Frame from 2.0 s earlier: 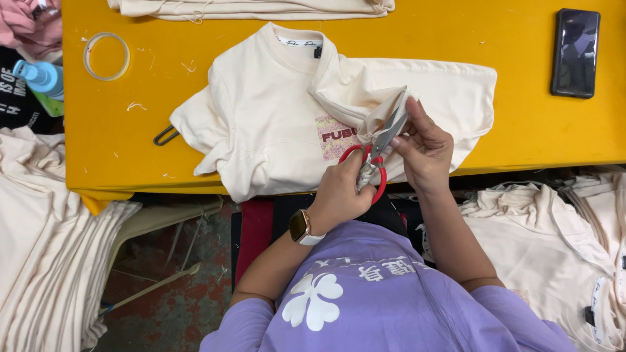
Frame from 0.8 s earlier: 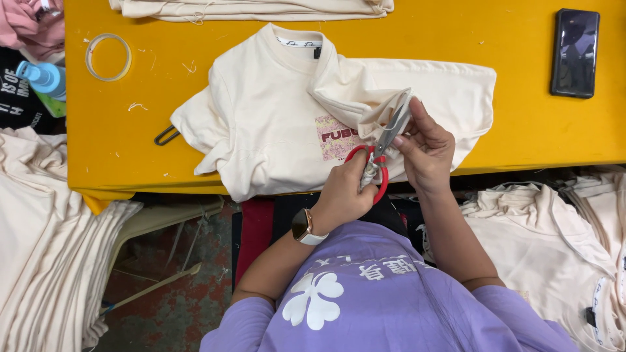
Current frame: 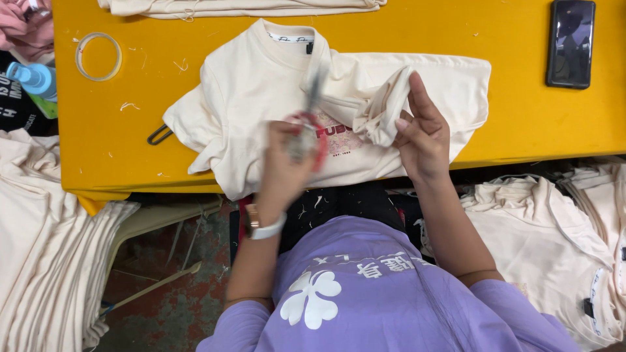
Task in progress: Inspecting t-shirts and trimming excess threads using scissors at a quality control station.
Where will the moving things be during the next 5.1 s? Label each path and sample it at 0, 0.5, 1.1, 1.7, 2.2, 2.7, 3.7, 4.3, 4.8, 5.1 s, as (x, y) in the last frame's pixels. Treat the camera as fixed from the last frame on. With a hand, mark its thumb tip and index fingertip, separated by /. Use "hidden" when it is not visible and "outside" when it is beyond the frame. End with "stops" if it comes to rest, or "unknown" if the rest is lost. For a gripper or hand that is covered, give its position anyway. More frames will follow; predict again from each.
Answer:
red-handled scissors: (308, 122) (123, 108) (126, 116) stops
cream FUBU t-shirt: (323, 112) (341, 104) (342, 121) (353, 118) (361, 120) (360, 121) (368, 119) stops
left hand: (314, 154)/(301, 130) (135, 108)/(135, 114) (132, 48)/(117, 44) (263, 86)/(263, 81) (280, 90)/(291, 91) (255, 170)/(257, 165) (323, 176)/(332, 158) (268, 144)/(275, 116) (266, 155)/(264, 122) (280, 162)/(291, 132)
right hand: (397, 124)/(415, 82) (508, 91)/(533, 58) (246, 149)/(250, 81) (337, 141)/(326, 132) (333, 180)/(336, 179) (375, 144)/(380, 125) (397, 134)/(401, 137) (421, 119)/(407, 111) (431, 117)/(409, 104) (445, 110)/(428, 128)

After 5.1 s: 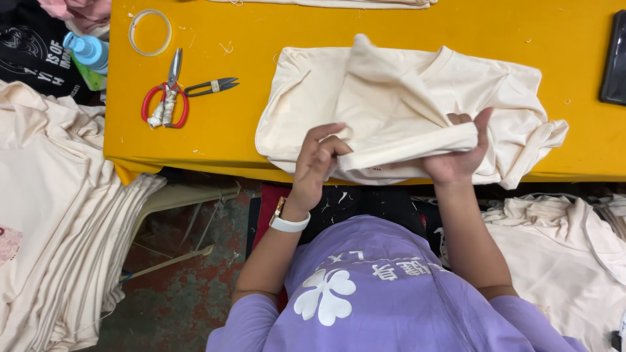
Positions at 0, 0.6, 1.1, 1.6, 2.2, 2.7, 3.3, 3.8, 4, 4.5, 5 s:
red-handled scissors: (169, 92) (169, 92) (169, 92) (169, 92) (169, 92) (173, 86) (333, 114) (363, 143) (376, 148) (391, 145) (394, 145)
cream FUBU t-shirt: (406, 115) (405, 116) (406, 116) (407, 116) (412, 116) (437, 86) (437, 102) stops
left hand: (317, 148)/(330, 120) (344, 138)/(337, 121) (361, 139)/(360, 118) (333, 122)/(335, 117) (392, 117)/(388, 71) (180, 105)/(172, 93) (354, 114)/(336, 95) (374, 166)/(366, 137) (376, 171)/(373, 146) (386, 168)/(385, 147) (386, 168)/(388, 148)
right hand: (487, 115)/(466, 131) (473, 131)/(446, 144) (399, 155)/(402, 115) (404, 152)/(404, 118) (451, 116)/(442, 119) (543, 63)/(563, 18) (407, 109)/(425, 65) (427, 122)/(454, 82) (426, 127)/(455, 88) stops

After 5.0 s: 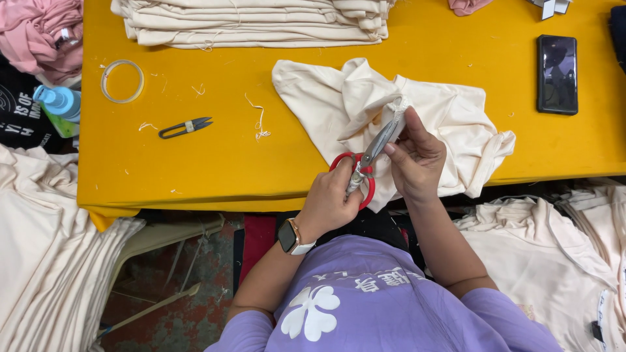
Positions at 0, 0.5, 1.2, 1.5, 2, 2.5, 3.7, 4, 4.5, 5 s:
right hand: (386, 149)/(411, 113) (389, 144)/(409, 114) (386, 140)/(411, 100) (385, 143)/(408, 104) (384, 142)/(406, 108) (384, 143)/(408, 105) (384, 141)/(404, 112) stops

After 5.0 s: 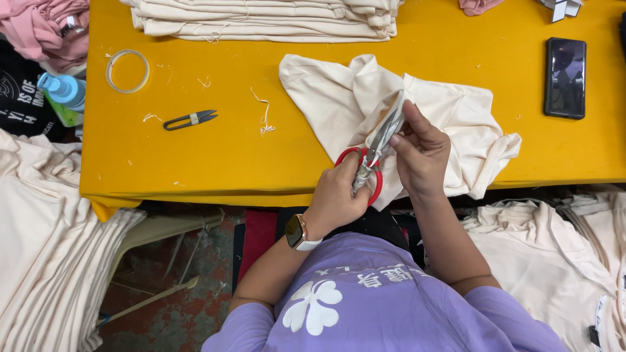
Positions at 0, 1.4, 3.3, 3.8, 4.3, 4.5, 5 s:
red-handled scissors: (370, 160) (343, 121) (189, 128) stops
cream FUBU t-shirt: (399, 125) (398, 129) (356, 47) (312, 171) (363, 92) stops
left hand: (365, 187)/(365, 163) (373, 139)/(363, 122) unknown
right hand: (390, 138)/(410, 105) (387, 138)/(407, 93) (547, 133)/(531, 111) (618, 117)/outside (582, 77)/(600, 60) (499, 155)/(499, 137) (397, 156)/(404, 133)

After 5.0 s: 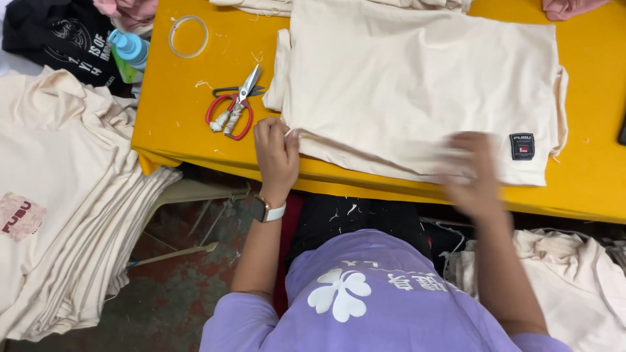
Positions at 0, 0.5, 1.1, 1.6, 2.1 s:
red-handled scissors: (238, 105) (238, 105) (238, 102) (274, 133) (286, 115)
left hand: (293, 130)/(289, 133) (302, 147)/(311, 144) (237, 114)/(222, 107) (261, 142)/(262, 126) (275, 130)/(272, 111)
right hand: (442, 165)/(455, 143) (461, 117)/(453, 114) (317, 108)/(315, 107) (321, 108)/(320, 105) (336, 94)/(335, 92)

